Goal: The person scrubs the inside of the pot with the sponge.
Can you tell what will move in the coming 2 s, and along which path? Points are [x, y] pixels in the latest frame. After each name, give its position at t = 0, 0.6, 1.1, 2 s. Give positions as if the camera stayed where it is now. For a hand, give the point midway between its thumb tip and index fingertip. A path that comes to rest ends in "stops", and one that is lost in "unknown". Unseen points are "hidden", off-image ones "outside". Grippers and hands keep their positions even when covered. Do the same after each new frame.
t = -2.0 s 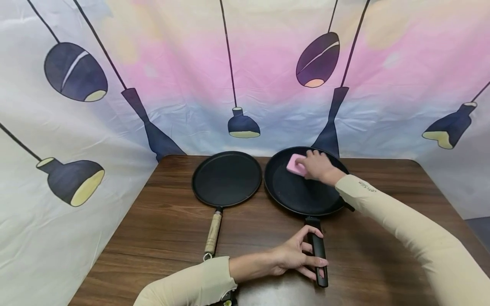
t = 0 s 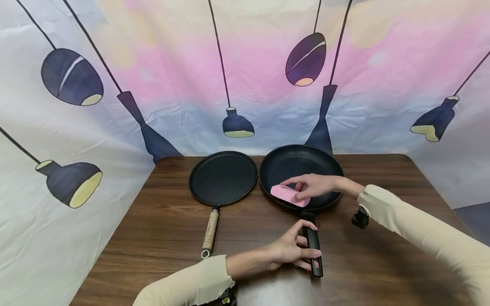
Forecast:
pink sponge: [290, 196] [318, 172] [355, 170] [368, 187]
left hand: [313, 242] [314, 239] [312, 240] [296, 231]
right hand: [282, 192] [313, 172] [348, 169] [362, 187]

